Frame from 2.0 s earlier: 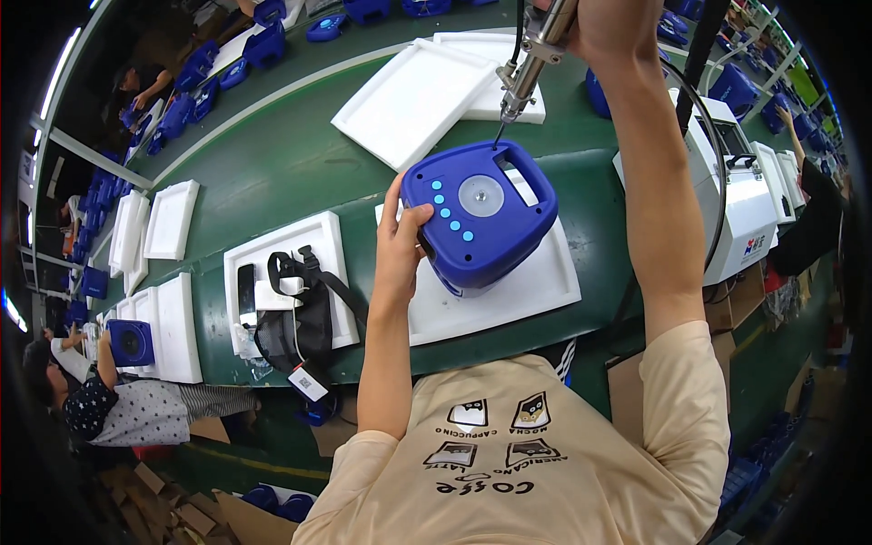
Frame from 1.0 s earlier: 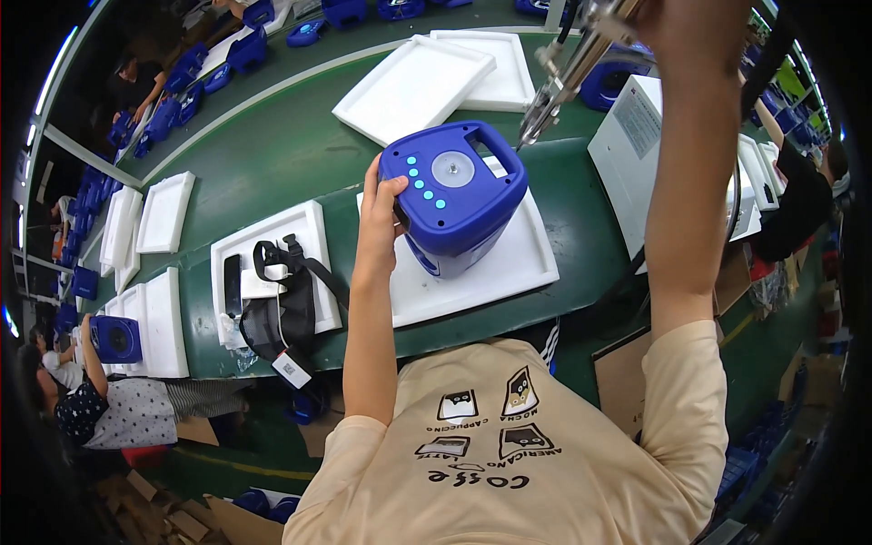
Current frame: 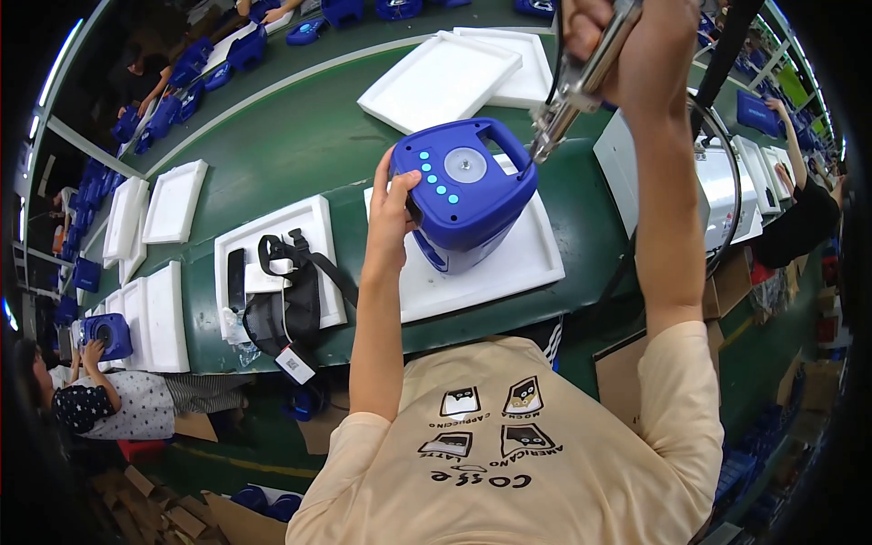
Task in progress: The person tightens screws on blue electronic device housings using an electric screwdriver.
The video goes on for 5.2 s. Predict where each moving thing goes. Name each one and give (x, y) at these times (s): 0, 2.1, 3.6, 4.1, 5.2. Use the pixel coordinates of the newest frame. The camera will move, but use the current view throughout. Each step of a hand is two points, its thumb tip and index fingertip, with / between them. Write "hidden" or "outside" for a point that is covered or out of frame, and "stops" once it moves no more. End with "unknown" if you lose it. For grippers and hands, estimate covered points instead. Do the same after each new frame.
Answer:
blue speaker housing with cyan buttons: (463, 193) (398, 212) (377, 125) (352, 65) (355, 69)
electric screwdriver: (609, 44) outside hidden outside outside
left hand: (414, 171)/(402, 149) (424, 169)/(403, 156) (332, 102)/(327, 102) (354, 52)/(329, 72) (428, 232)/(422, 206)

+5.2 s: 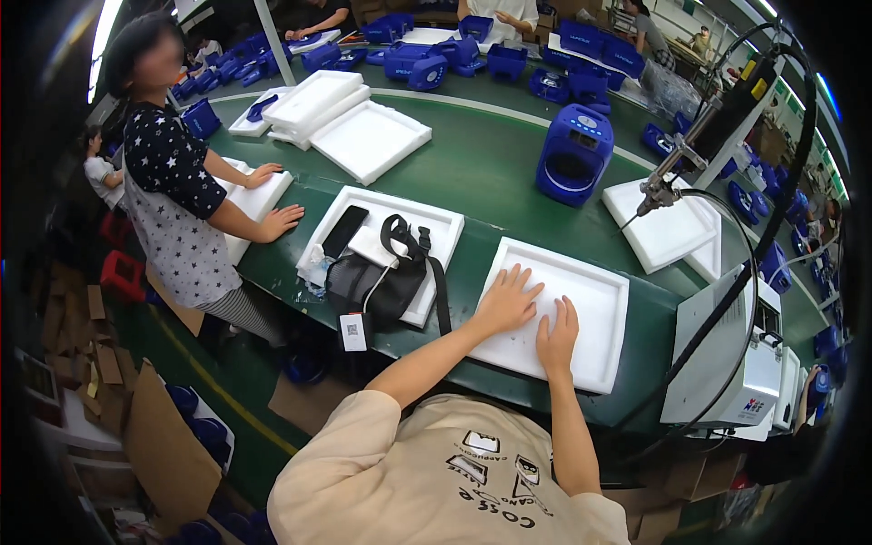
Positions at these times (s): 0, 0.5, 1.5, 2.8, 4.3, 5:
left hand: (533, 305)/(542, 282) (529, 309)/(536, 286) (530, 308)/(535, 285) (530, 305)/(532, 283) (506, 222)/(500, 202) (534, 292)/(537, 272)

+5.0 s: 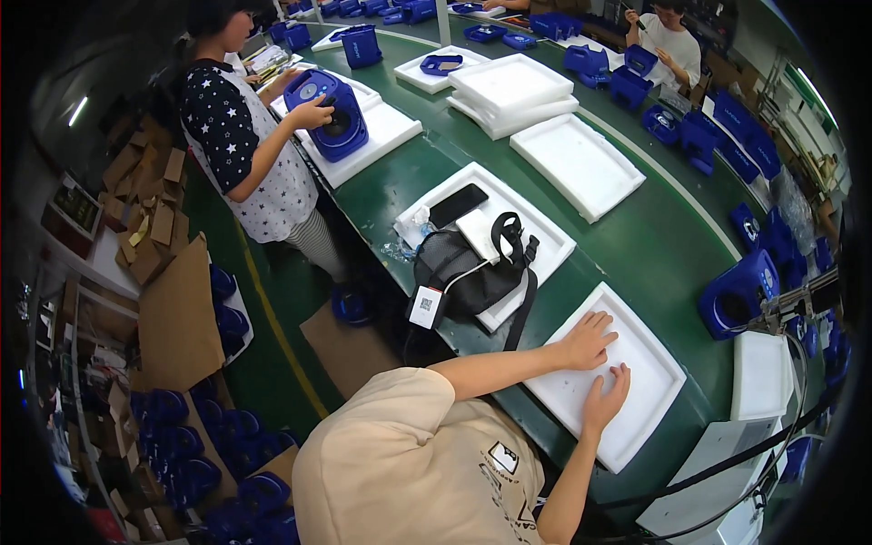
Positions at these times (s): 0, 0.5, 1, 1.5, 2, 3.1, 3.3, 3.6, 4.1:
left hand: (603, 352)/(615, 334) (603, 354)/(616, 336) (603, 354)/(616, 336) (603, 354)/(616, 336) (604, 355)/(617, 336) (604, 353)/(616, 337) (604, 353)/(616, 337) (604, 354)/(617, 338) (594, 342)/(600, 349)

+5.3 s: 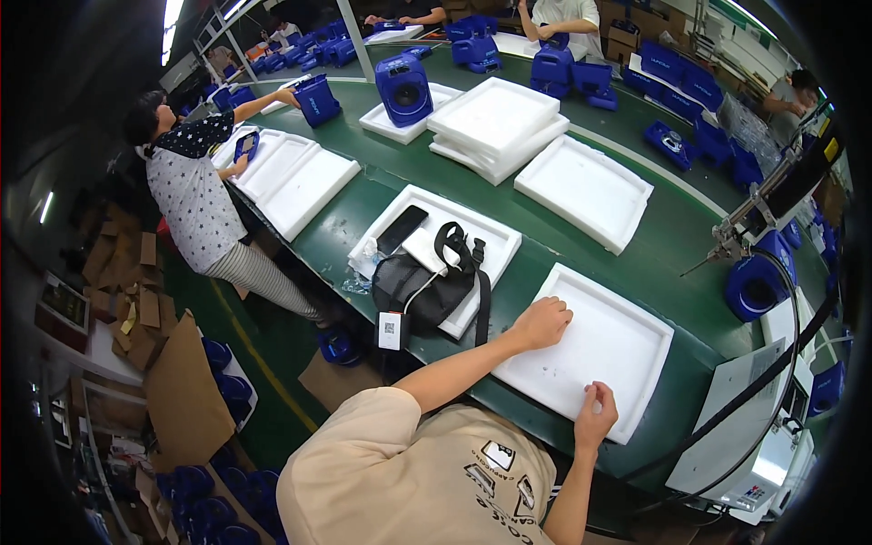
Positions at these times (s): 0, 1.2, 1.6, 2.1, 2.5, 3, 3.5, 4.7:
blue speaker housing with cyan buttons: (403, 90) (403, 90) (403, 90) (403, 90) (403, 90) (403, 90) (403, 90) (450, 94)
left hand: (564, 322)/(564, 322) (560, 317)/(561, 316) (563, 317)/(564, 316) (563, 315)/(562, 316) (562, 316)/(563, 315) (562, 320)/(563, 320) (562, 322)/(564, 321) (451, 80)/(416, 102)
right hand: (592, 387)/(594, 382) (568, 390)/(569, 391) (574, 390)/(576, 392) (572, 390)/(573, 390) (572, 390)/(572, 391) (572, 392)/(572, 392) (574, 392)/(573, 390) (571, 401)/(569, 403)

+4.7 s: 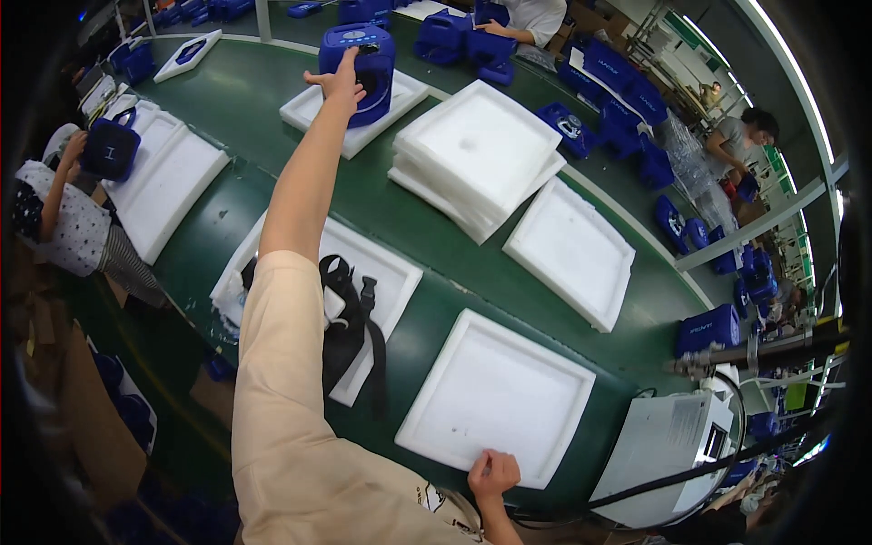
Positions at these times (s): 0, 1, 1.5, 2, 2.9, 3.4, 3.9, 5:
blue speaker housing with cyan buttons: (357, 74) (384, 84) (567, 390) (592, 451) (600, 451) (596, 452) (592, 450) (594, 459)
electric screwdriver: (783, 349) (783, 349) (758, 340) (763, 409) (751, 402) (763, 403) (766, 470) (752, 477)
left hand: (363, 52)/(311, 76) (339, 64)/(328, 57) (505, 327)/(502, 277) (547, 390)/(550, 348) (552, 383)/(555, 346) (553, 382)/(551, 340) (554, 383)/(548, 338) (556, 389)/(551, 344)
right hand: (490, 453)/(487, 455) (581, 450)/(623, 442) (821, 302)/(808, 296) unknown

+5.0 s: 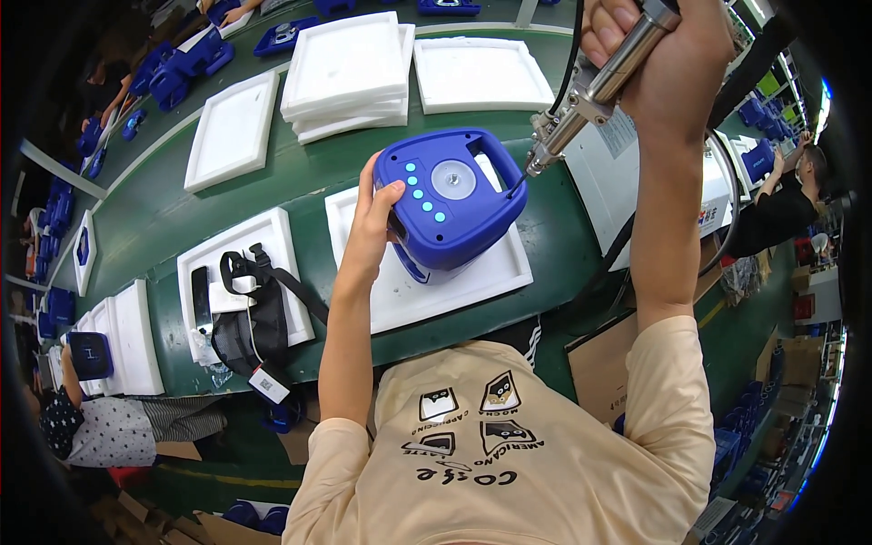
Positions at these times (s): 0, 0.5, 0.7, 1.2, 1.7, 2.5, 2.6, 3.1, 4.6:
electric screwdriver: (634, 48) (671, 50) (617, 21) outside outside outside (600, 11) (604, 54) outside

